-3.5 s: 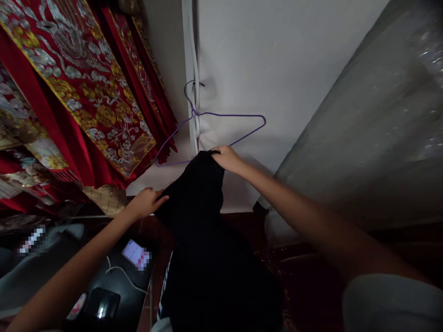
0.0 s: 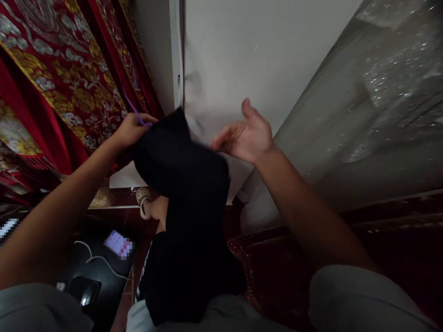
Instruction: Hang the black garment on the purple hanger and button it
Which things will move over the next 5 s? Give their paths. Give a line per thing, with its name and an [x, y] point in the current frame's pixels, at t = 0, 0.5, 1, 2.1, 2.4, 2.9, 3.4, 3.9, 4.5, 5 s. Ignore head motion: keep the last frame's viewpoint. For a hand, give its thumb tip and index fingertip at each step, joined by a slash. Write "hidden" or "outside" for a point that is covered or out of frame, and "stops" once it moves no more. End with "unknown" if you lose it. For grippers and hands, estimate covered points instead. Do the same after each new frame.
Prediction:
black garment: [192, 207] [185, 247] [175, 203] [173, 202] [177, 197] [186, 192] [181, 195] [178, 191] [182, 190] [176, 191]
purple wire hanger: [141, 121] [157, 169] [188, 112] [184, 115] stops
left hand: [154, 128]/[158, 126] [185, 168]/[182, 175] [135, 159]/[146, 169] [145, 205]/[146, 205] [175, 215]/[174, 208] [192, 215]/[192, 214] [193, 218]/[194, 214] [188, 217]/[187, 216] [189, 217]/[191, 211] [182, 215]/[184, 211]
right hand: [227, 107]/[204, 136] [172, 180]/[164, 157] [216, 149]/[224, 121] [184, 204]/[184, 212] [183, 223]/[194, 222] [194, 209]/[196, 208] [193, 209]/[191, 206] [182, 214]/[182, 205] [195, 206]/[189, 202] [186, 196]/[183, 197]

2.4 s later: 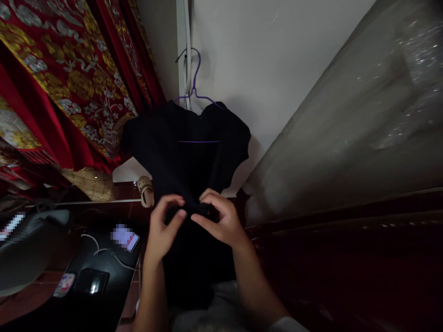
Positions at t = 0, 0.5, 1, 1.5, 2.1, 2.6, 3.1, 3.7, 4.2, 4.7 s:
black garment: [186, 189] [194, 184] [190, 187] [186, 183] [190, 182] [184, 183] [192, 182] [193, 191] [193, 198] [186, 199]
left hand: [183, 208]/[182, 200] [201, 208]/[202, 206] [202, 211]/[204, 207] [197, 210]/[197, 209] [198, 210]/[201, 203] [191, 208]/[193, 204] [196, 209]/[199, 211] [210, 106]/[205, 107] [191, 124]/[197, 118] [178, 79]/[179, 90]
right hand: [192, 216]/[204, 215] [204, 202]/[206, 201] [202, 202]/[200, 198] [191, 207]/[191, 198] [205, 198]/[199, 194] [195, 188]/[192, 190] [198, 78]/[200, 83] [215, 98]/[208, 100] [198, 125]/[199, 135] [189, 134]/[191, 141]

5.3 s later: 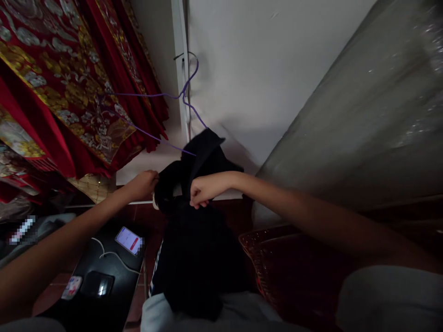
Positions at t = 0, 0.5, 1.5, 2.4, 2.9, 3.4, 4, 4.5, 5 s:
black garment: [192, 226] [185, 225] [194, 218] [201, 203] [202, 197] [208, 187] [169, 216] [188, 191] [195, 192]
purple wire hanger: [180, 103] [180, 103] [180, 103] [189, 98] [192, 97] [193, 68] [140, 137] [166, 85] [172, 90]
left hand: [159, 181]/[157, 184] [171, 147]/[192, 152] [152, 146]/[161, 145] [155, 113]/[158, 114] [153, 114]/[150, 117] [179, 75]/[180, 72] [144, 138]/[153, 129] [156, 132]/[164, 118] [186, 177]/[183, 177]
right hand: [191, 206]/[200, 209] [170, 166]/[170, 165] [218, 141]/[225, 142] unknown

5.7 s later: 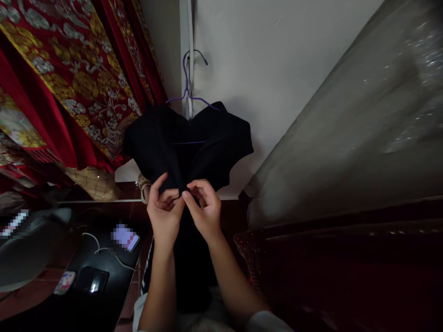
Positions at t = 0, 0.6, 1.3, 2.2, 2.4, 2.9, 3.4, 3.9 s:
black garment: [187, 180] [190, 181] [191, 182] [197, 182] [195, 190] [187, 188] [200, 198] [186, 217]
left hand: [188, 195]/[166, 174] [190, 195]/[189, 196] [195, 200]/[198, 202] [199, 197]/[203, 199] [198, 177]/[197, 165] [154, 87]/[158, 86] [157, 168]/[155, 173] [191, 158]/[201, 154]
right hand: [185, 193]/[188, 188] [193, 196]/[191, 190] [196, 197]/[194, 192] [203, 100]/[217, 103] [199, 100]/[212, 104] [185, 133]/[197, 134] [190, 179]/[182, 167] [175, 185]/[170, 171]

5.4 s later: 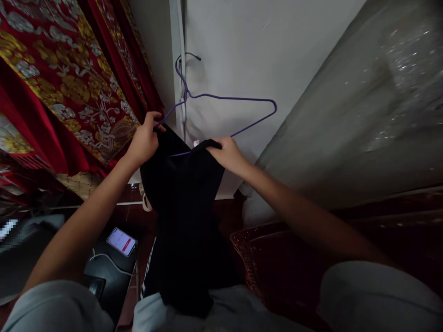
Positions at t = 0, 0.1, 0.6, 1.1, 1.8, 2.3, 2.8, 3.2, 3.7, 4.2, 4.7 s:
black garment: [184, 212] [185, 212] [196, 188] [189, 190] [191, 216] [176, 215] [198, 186] [192, 190] [196, 194] [190, 185] [188, 188]
purple wire hanger: [188, 101] [185, 102] [178, 100] [179, 100] [127, 112] [132, 144] [209, 78] [185, 90] [190, 100] stops
left hand: [156, 136]/[165, 122] [152, 134]/[162, 123] [139, 118]/[139, 122] [135, 132]/[141, 128] [141, 113]/[152, 123] [121, 161]/[131, 155] [145, 170]/[142, 151] [174, 177]/[182, 158] [194, 195]/[192, 194] [198, 206]/[188, 188] [195, 213]/[189, 205]
right hand: [207, 147]/[205, 150] [214, 140]/[212, 133] [249, 105]/[250, 110] [254, 114]/[237, 126] [174, 163]/[177, 171] [204, 145]/[202, 155] [292, 102]/[282, 105] [268, 104]/[256, 110] [270, 129]/[274, 123] [194, 204]/[198, 201] [195, 204]/[195, 205]

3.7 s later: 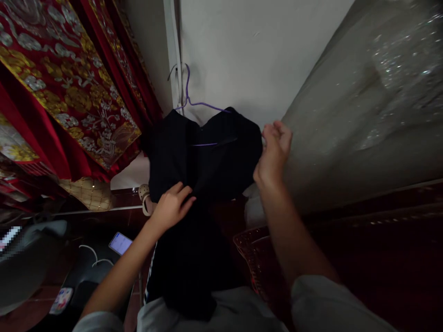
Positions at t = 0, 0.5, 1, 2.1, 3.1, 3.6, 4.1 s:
black garment: [195, 196] [190, 187] [187, 190] [189, 187] [185, 197] [185, 213] [185, 227]
left hand: [193, 196]/[191, 195] [197, 207]/[187, 190] [195, 214]/[188, 206] [207, 214]/[210, 221] [135, 97]/[136, 106] [153, 162]/[147, 169] [176, 165]/[176, 180]
right hand: [265, 131]/[268, 125] [194, 205]/[197, 202] [195, 205]/[194, 206] [193, 117]/[195, 123] [183, 159]/[182, 162] [181, 183]/[182, 181] [180, 162]/[185, 164]

